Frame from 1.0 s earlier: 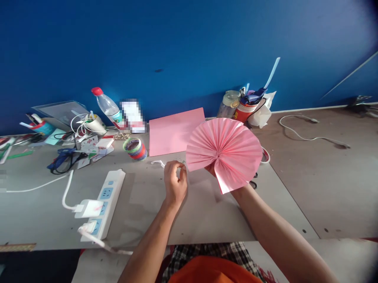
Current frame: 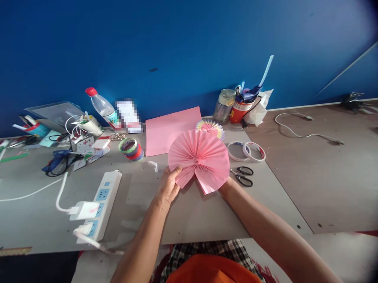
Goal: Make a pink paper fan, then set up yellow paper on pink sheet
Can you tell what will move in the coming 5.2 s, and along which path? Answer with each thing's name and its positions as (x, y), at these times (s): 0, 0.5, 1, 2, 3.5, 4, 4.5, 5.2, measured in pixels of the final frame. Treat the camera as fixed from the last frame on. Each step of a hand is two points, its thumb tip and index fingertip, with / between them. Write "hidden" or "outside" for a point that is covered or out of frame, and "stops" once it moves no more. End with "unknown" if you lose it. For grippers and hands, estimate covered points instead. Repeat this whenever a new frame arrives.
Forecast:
pink pleated paper fan: (198, 159) (199, 159) (199, 159) (194, 156) (193, 153) (193, 153) (196, 152) (189, 156)
left hand: (184, 164)/(184, 161) (184, 165)/(184, 160) (184, 165)/(184, 160) (181, 162)/(178, 160) (170, 160)/(169, 164) (169, 159)/(167, 165) (168, 160)/(165, 158) (166, 161)/(167, 161)

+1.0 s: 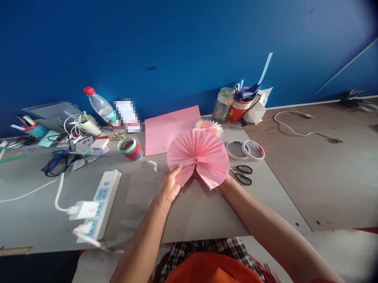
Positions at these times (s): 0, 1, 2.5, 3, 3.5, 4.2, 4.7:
pink pleated paper fan: (198, 158) (194, 155) (192, 152) (192, 152) (195, 151) (189, 155) (189, 153)
left hand: (183, 164)/(183, 159) (180, 161)/(177, 159) (170, 159)/(168, 163) (169, 158)/(167, 164) (168, 159)/(165, 157) (165, 160)/(166, 160) (166, 161)/(166, 160)

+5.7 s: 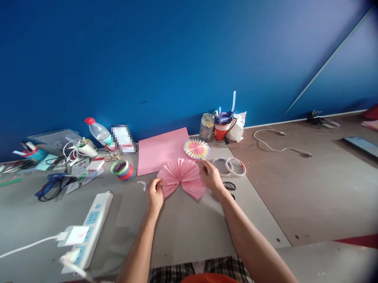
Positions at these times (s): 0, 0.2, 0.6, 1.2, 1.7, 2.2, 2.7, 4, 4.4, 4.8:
pink pleated paper fan: (181, 177) (181, 177) (180, 178) (179, 177) (181, 178) (183, 178) (188, 178) (201, 179) (199, 178) (198, 176)
small multicolored paper fan with yellow handle: (197, 149) (197, 149) (197, 149) (197, 149) (199, 151) (201, 153) (214, 145) (221, 149) stops
right hand: (203, 170)/(198, 162) (204, 169)/(200, 162) (202, 170)/(196, 165) (190, 170)/(192, 160) (198, 169)/(201, 160) (215, 168)/(214, 164) (225, 163)/(223, 156) (187, 204)/(181, 189) (195, 204)/(187, 181) (203, 181)/(199, 182)

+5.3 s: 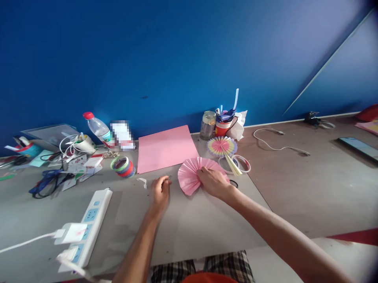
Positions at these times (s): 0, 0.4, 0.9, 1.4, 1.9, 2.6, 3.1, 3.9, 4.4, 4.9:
pink pleated paper fan: (200, 174) (196, 160) (220, 148) stops
right hand: (207, 180)/(201, 178) (209, 165)/(206, 163) (207, 167)/(202, 159) (191, 179)/(187, 177) (190, 179)/(186, 177) (188, 182)/(184, 181) (180, 178)/(176, 174) (183, 167)/(181, 157) stops

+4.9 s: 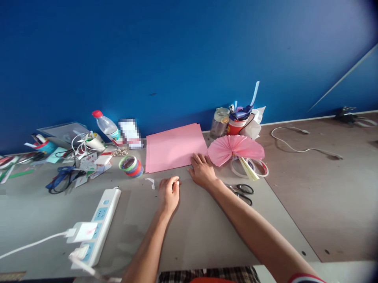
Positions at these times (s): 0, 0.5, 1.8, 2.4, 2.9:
right hand: (189, 169)/(191, 158) (190, 168)/(191, 157) (191, 172)/(192, 161) (195, 165)/(195, 166) (192, 167)/(190, 168)

